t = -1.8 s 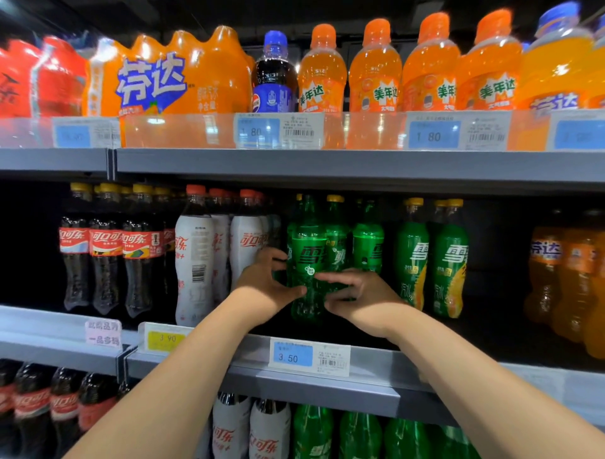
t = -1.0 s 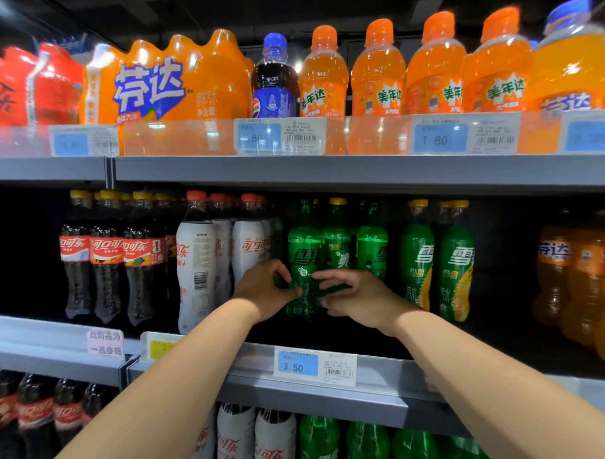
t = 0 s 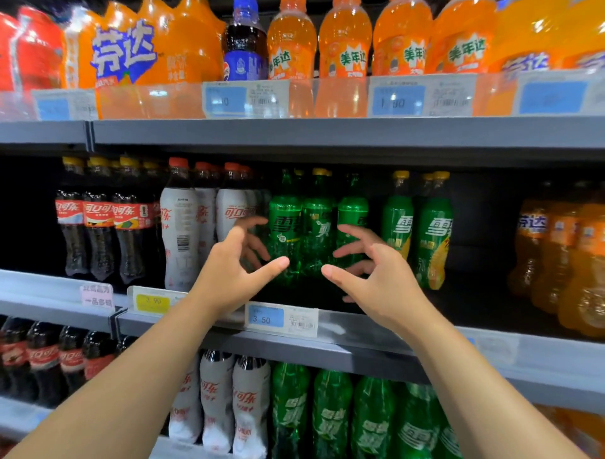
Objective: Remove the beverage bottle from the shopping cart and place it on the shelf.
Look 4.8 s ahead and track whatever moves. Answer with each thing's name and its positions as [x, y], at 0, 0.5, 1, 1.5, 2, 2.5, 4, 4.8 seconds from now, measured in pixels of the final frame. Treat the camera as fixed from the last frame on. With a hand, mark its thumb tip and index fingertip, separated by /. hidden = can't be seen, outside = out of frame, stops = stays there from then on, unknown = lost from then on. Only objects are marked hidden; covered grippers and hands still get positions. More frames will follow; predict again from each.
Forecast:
left hand: [284, 258]/[269, 225] [284, 260]/[277, 238] outside outside outside outside outside outside
right hand: [322, 268]/[333, 227] [323, 275]/[324, 250] [52, 411]/[69, 364] outside outside outside outside outside

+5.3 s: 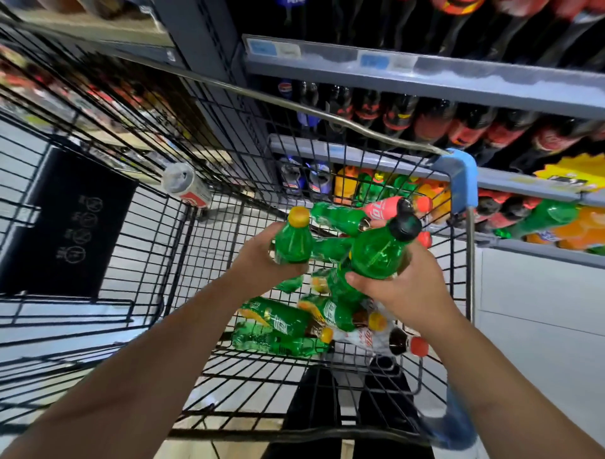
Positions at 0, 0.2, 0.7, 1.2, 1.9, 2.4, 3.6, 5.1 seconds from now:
green Sprite bottle with black cap: [369, 260] [351, 268] [356, 258] [498, 222] hidden hidden hidden hidden
green Sprite bottle with yellow cap: [293, 248] [293, 239] [295, 252] [445, 194] hidden hidden hidden hidden
left hand: [310, 267]/[299, 237] [311, 254]/[301, 219] [310, 238]/[316, 230] [495, 151]/[458, 120] unknown
right hand: [346, 280]/[364, 247] [330, 287]/[343, 257] [327, 263]/[330, 232] [486, 228]/[502, 148] unknown

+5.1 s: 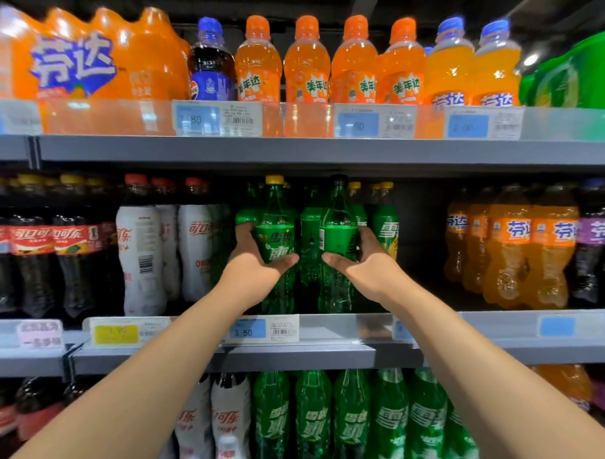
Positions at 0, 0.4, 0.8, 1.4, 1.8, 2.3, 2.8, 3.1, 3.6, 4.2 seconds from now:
green Sprite bottle with black cap: [337, 248] [339, 247] [335, 247] [327, 246] [324, 245] [322, 241] stops
green Sprite bottle with yellow cap: [276, 246] [279, 246] [284, 245] [293, 242] [291, 242] [291, 240] stops
left hand: [296, 254]/[253, 222] [300, 256]/[258, 225] [297, 260]/[263, 233] [304, 259]/[273, 247] [297, 263]/[274, 270] [295, 262]/[271, 270] [292, 264]/[283, 273] [290, 266]/[290, 273] [295, 266]/[299, 262] [94, 379]/[100, 326]
right hand: [322, 253]/[357, 221] [330, 276]/[358, 235] [327, 284]/[353, 242] [318, 278]/[341, 251] [320, 277]/[340, 252] [316, 274]/[341, 280] [321, 271]/[317, 274] [320, 277]/[313, 272] [315, 278]/[307, 265] [161, 367]/[160, 315]

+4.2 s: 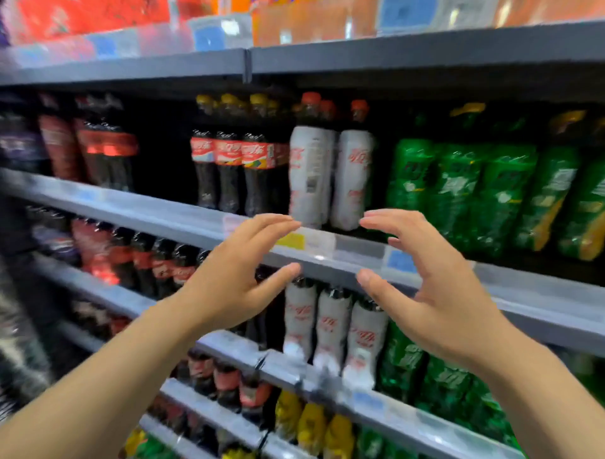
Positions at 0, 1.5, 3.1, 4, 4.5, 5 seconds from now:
left hand: [289, 267]/[288, 228] outside outside unknown
right hand: [350, 271]/[347, 227] outside outside outside outside outside

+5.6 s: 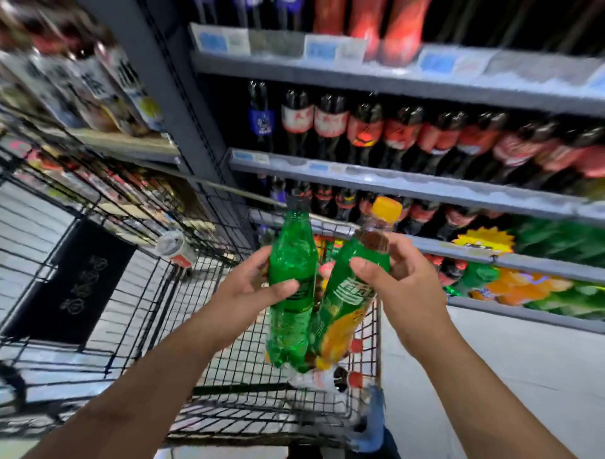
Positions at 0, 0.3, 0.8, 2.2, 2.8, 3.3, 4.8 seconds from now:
yellow-capped Sprite bottle with green and yellow label: [352, 289] [487, 275] outside hidden hidden hidden hidden
green Sprite bottle with black cap: [292, 284] [405, 272] outside hidden hidden hidden hidden
left hand: [300, 286]/[300, 252] [422, 286]/[410, 227] outside unknown
right hand: [352, 261]/[367, 237] [519, 234]/[490, 194] outside unknown

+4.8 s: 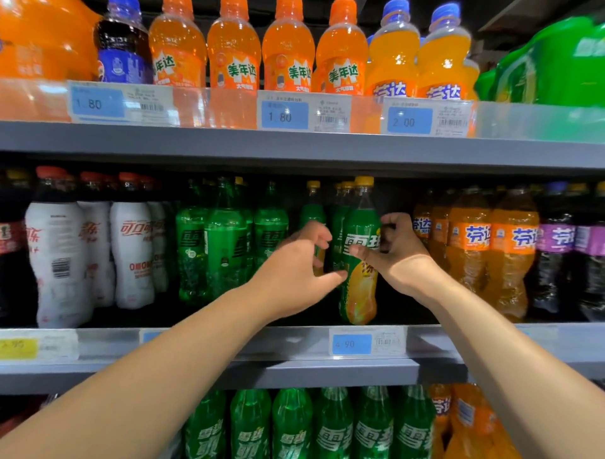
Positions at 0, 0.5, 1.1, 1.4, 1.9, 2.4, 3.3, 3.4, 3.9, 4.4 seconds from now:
yellow-capped Sprite bottle with green and yellow label: [360, 252] [363, 251] [326, 243] [321, 242] stops
green Sprite bottle with black cap: [225, 248] [225, 248] [225, 248] [225, 248] [225, 248] [219, 251] [172, 250] stops
left hand: [350, 272]/[333, 242] [362, 262]/[348, 218] [321, 253]/[314, 231] [317, 249]/[315, 231] [249, 258]/[222, 228] [212, 287]/[204, 238] [182, 261]/[157, 237] [179, 261]/[160, 237] [179, 272]/[160, 240] [170, 288]/[165, 262]
right hand: [348, 248]/[376, 221] [367, 271]/[381, 238] [337, 262]/[340, 255] [337, 265]/[333, 261] [323, 258]/[309, 246] [223, 273]/[235, 244] [174, 284]/[189, 264] [182, 286]/[193, 268] [182, 282]/[195, 270] [178, 288]/[198, 269]

